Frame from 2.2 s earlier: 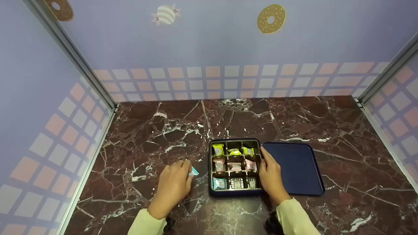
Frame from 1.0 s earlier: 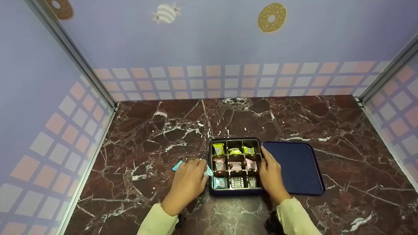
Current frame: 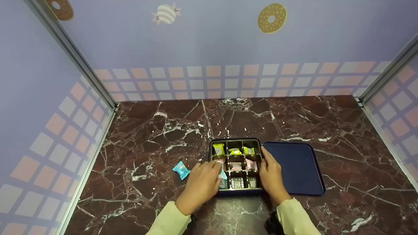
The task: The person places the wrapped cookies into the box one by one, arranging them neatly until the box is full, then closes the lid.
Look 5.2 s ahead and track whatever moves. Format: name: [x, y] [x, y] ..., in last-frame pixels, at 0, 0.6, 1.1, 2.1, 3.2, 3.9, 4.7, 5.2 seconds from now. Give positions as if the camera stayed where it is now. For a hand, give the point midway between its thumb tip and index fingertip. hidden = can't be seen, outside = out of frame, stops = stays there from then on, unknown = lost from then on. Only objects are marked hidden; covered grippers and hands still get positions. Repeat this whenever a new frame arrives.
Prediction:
blue wrapped cookie: [222, 174] [229, 175] [235, 177] [238, 181] stops
left hand: [219, 172] [227, 171] [231, 175] [236, 177] [215, 175] [205, 173] [189, 171] [186, 171]

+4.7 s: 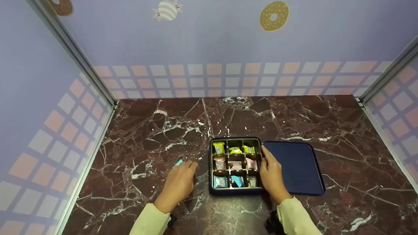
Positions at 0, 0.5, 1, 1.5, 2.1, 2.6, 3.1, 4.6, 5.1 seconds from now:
blue wrapped cookie: [180, 164] [183, 168] [186, 172] [186, 172] [188, 171] [193, 170] [200, 168] [228, 173] [235, 176]
left hand: [189, 169] [186, 169] [183, 166] [182, 166] [183, 165] [188, 165] [195, 163] [223, 168] [230, 171]

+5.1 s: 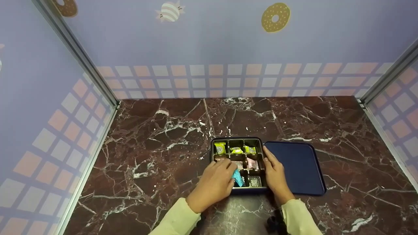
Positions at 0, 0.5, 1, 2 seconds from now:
blue wrapped cookie: [236, 175] [243, 177] [249, 178] [261, 182]
left hand: [231, 170] [239, 171] [245, 174] [256, 176]

